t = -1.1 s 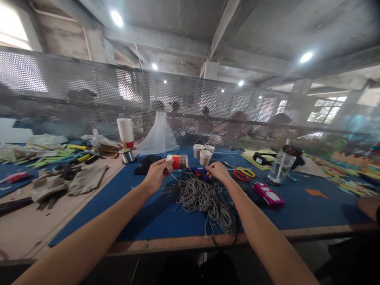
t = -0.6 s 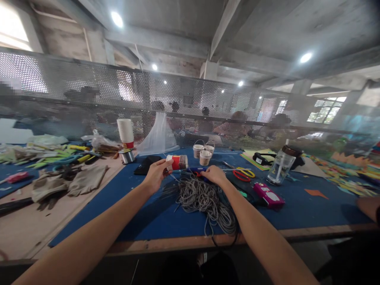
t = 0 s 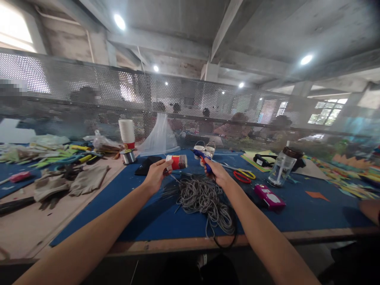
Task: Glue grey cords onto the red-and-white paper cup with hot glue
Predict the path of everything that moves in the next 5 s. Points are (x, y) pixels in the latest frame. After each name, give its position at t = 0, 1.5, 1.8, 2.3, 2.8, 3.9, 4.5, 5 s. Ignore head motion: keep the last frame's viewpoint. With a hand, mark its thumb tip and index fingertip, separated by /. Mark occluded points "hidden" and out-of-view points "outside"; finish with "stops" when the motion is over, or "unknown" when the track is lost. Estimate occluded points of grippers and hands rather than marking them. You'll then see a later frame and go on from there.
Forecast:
blue hot glue gun: (205, 162) (197, 159) (194, 163) (192, 166) stops
right hand: (205, 159)/(203, 164) (191, 165)/(192, 167) (188, 168)/(191, 166) (187, 172)/(193, 170) stops

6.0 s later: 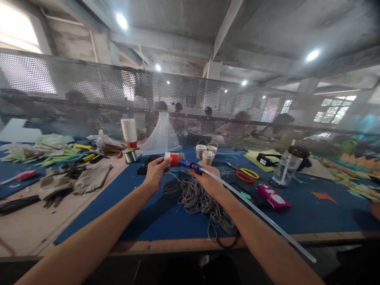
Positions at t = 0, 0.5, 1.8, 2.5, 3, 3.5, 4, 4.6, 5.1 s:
blue hot glue gun: (194, 166) (194, 166) (195, 165) (195, 165) (194, 167) (193, 167) (193, 167) (199, 160) (205, 159)
right hand: (191, 170)/(197, 170) (191, 170)/(197, 169) (192, 168)/(199, 168) (192, 170)/(199, 169) (191, 171)/(198, 170) (191, 172)/(198, 171) (191, 172)/(197, 171) (193, 166)/(197, 171) (203, 163)/(204, 168)

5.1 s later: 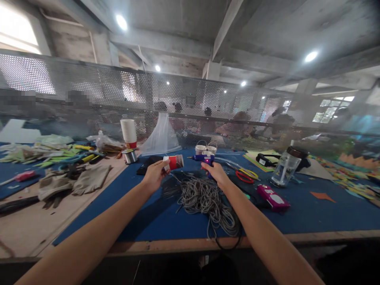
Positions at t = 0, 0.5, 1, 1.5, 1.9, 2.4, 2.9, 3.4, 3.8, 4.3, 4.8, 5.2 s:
red-and-white paper cup: (173, 162) (175, 163) (178, 164) (181, 165) (182, 165) (182, 165) (184, 167) (185, 168) stops
left hand: (170, 161)/(169, 161) (173, 163)/(171, 161) (177, 164)/(176, 163) (180, 165)/(179, 164) (181, 165)/(180, 164) (181, 165)/(181, 164) (183, 167)/(184, 166) (184, 168)/(186, 167) stops
right hand: (202, 163)/(203, 168) (205, 169)/(209, 174) (194, 166)/(196, 167) (192, 169)/(193, 167) (195, 169)/(194, 168) (194, 168)/(194, 168) (194, 166)/(193, 166) stops

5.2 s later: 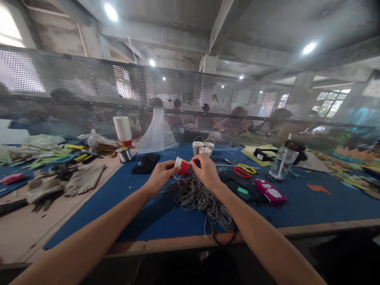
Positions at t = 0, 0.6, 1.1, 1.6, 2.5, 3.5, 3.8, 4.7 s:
red-and-white paper cup: (183, 167) (184, 168) (183, 168) (181, 163) (181, 162) (176, 158) stops
left hand: (182, 168)/(184, 166) (182, 169)/(185, 167) (182, 168)/(184, 167) (178, 164)/(180, 163) (176, 161)/(176, 161) (172, 158)/(172, 159) stops
right hand: (193, 162)/(193, 163) (193, 162)/(193, 164) (193, 162)/(192, 164) (187, 165)/(189, 158) (189, 171)/(189, 152) (189, 166)/(189, 166) (188, 169)/(189, 167) (205, 168)/(211, 172)

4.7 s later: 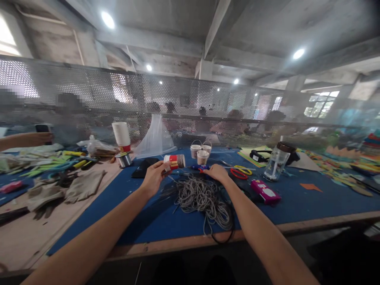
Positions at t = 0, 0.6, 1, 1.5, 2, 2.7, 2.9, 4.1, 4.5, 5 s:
blue hot glue gun: (201, 169) (201, 159) (198, 151) (196, 156) (193, 162) (189, 166) stops
right hand: (203, 171)/(210, 174) (203, 162)/(201, 165) (197, 159)/(199, 156) (194, 162)/(194, 162) (188, 168)/(189, 168) (185, 172)/(192, 168) (186, 171)/(192, 169) (186, 171)/(193, 168) (186, 172)/(193, 170) (186, 173)/(193, 171)

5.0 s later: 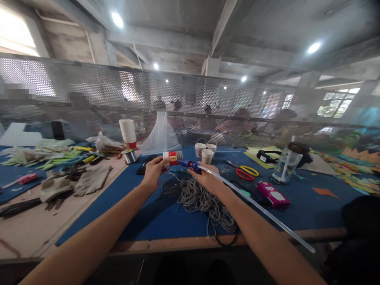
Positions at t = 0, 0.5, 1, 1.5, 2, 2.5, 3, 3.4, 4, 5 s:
red-and-white paper cup: (172, 158) (172, 158) (171, 158) (171, 158) (173, 161) (173, 161) (174, 162) (177, 163) (179, 161) (183, 167)
blue hot glue gun: (192, 165) (192, 166) (192, 166) (192, 166) (199, 158) (205, 158) (204, 166) (202, 167) hidden hidden
left hand: (171, 158)/(170, 158) (171, 158)/(169, 157) (171, 158)/(169, 157) (170, 158)/(169, 158) (170, 159)/(169, 159) (170, 159)/(169, 160) (172, 160)/(170, 160) (175, 161)/(174, 162) (175, 161)/(174, 161) (182, 165)/(183, 166)
right hand: (189, 171)/(196, 170) (189, 172)/(196, 170) (189, 172)/(196, 171) (188, 171)/(194, 169) (194, 162)/(197, 167) (202, 162)/(206, 169) (205, 167)/(210, 172) (206, 165)/(209, 165) (187, 173)/(191, 168) (192, 164)/(192, 165)

